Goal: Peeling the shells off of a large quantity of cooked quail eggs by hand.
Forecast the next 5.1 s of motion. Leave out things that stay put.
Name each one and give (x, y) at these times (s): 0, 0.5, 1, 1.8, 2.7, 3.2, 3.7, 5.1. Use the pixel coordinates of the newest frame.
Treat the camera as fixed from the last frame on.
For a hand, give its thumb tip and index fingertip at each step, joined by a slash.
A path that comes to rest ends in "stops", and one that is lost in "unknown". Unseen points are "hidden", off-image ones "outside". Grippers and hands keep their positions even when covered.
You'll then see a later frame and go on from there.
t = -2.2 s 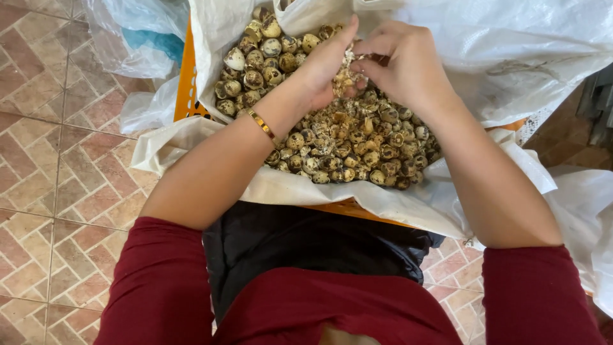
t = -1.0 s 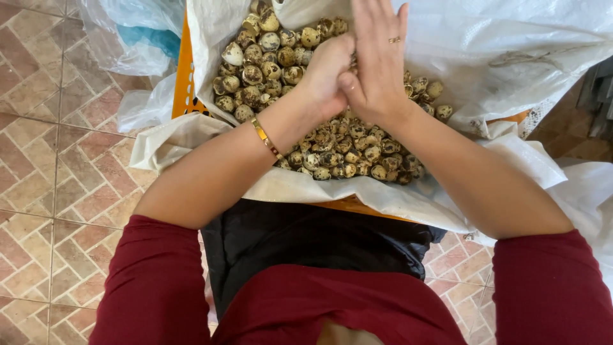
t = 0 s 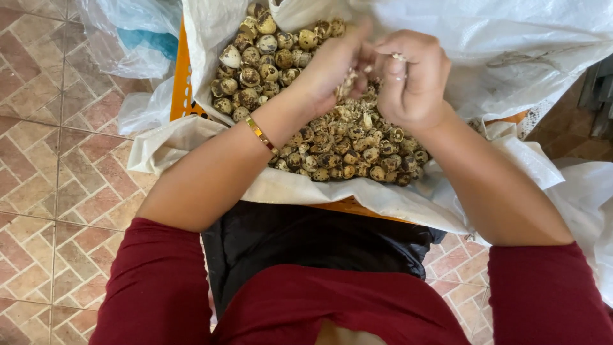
handful of crushed quail eggshells: (349, 82) (400, 41) (386, 49) (356, 49) (353, 50) (359, 56) (343, 63) (346, 63)
left hand: (365, 29)/(388, 63) (357, 39)/outside (356, 28)/(356, 40) (344, 55)/(361, 34) (355, 28)/(360, 34) (354, 34)/(365, 40) (343, 2)/(365, 55) (342, 3)/(373, 43)
right hand: (397, 53)/(382, 45) (385, 60)/(383, 44) (384, 38)/(373, 46) (371, 67)/(351, 70) (359, 60)/(355, 67) (354, 61)/(361, 73) (351, 55)/(350, 56) (366, 35)/(364, 46)

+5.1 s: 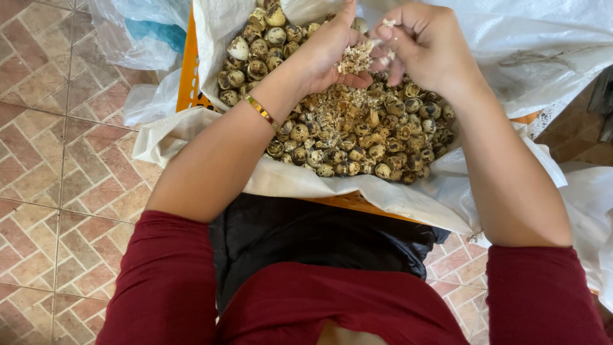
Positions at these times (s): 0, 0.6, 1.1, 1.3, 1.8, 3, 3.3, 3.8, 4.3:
handful of crushed quail eggshells: (356, 58) (354, 59) (358, 61) (360, 61) (360, 59) (353, 42) (354, 42) (361, 53) (359, 71)
left hand: outside/(385, 39) outside/(385, 47) (359, 1)/(375, 23) (359, 0)/(387, 35) (359, 0)/(387, 44) (364, 16)/(376, 31) (365, 13)/(378, 30) (369, 20)/(382, 43) (378, 19)/(388, 59)
right hand: (378, 31)/(375, 42) (364, 40)/(368, 50) (374, 31)/(378, 42) (389, 20)/(396, 49) (386, 45)/(360, 34) (338, 113)/(372, 116) (356, 111)/(349, 100) (367, 85)/(368, 77) (377, 63)/(374, 62)

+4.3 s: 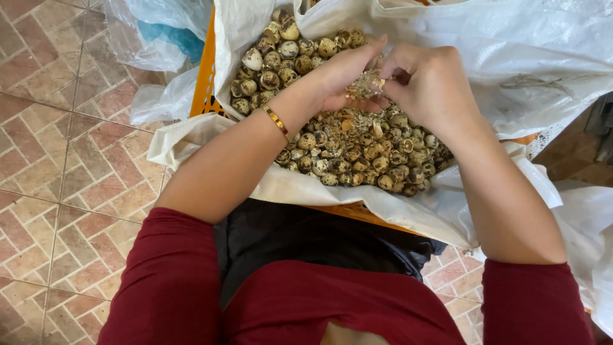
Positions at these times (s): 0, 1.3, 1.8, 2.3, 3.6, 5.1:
handful of crushed quail eggshells: (366, 85) (366, 81) (361, 79) (356, 76) (366, 88) (363, 59)
left hand: (387, 38)/(394, 75) (377, 70)/(390, 75) (375, 25)/(363, 65) (369, 23)/(371, 57) (382, 41)/(391, 57) (394, 44)/(383, 75)
right hand: (384, 79)/(381, 77) (392, 98)/(399, 116) (356, 113)/(379, 124) (370, 99)/(367, 95) (371, 78)/(367, 73) (409, 37)/(406, 21)

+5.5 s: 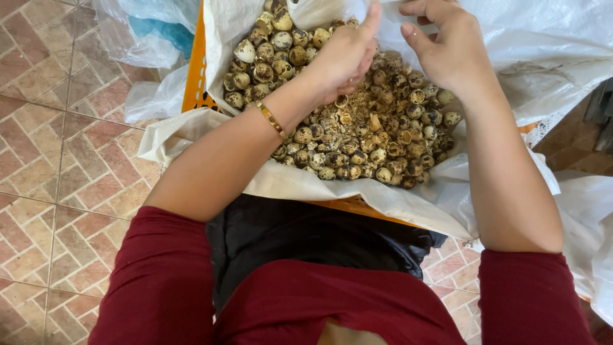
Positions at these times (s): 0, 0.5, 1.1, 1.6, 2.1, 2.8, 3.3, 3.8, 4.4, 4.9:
handful of crushed quail eggshells: (367, 51) (376, 52) (374, 59) (377, 56) (379, 54) (389, 55) (376, 68) (381, 62) (380, 60) (379, 57)
left hand: (376, 5)/(364, 64) (391, 62)/(394, 64) (397, 45)/(378, 73) (379, 22)/(384, 53) (384, 66)/(401, 58) (393, 44)/(384, 73) (384, 61)/(399, 59) (390, 42)/(393, 70) (384, 47)/(389, 62) (386, 49)/(383, 42)

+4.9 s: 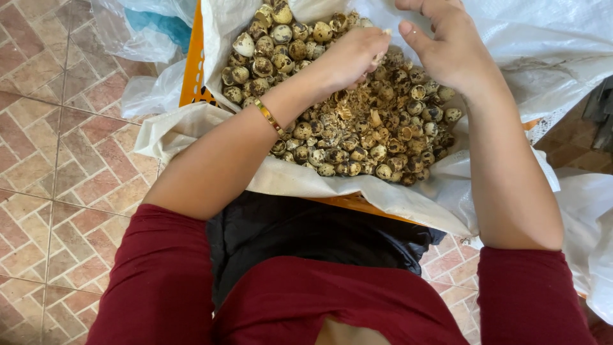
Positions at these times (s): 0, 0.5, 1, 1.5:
left hand: (388, 45)/(385, 37) (388, 44)/(391, 60) (394, 42)/(384, 70) (386, 58)/(370, 84)

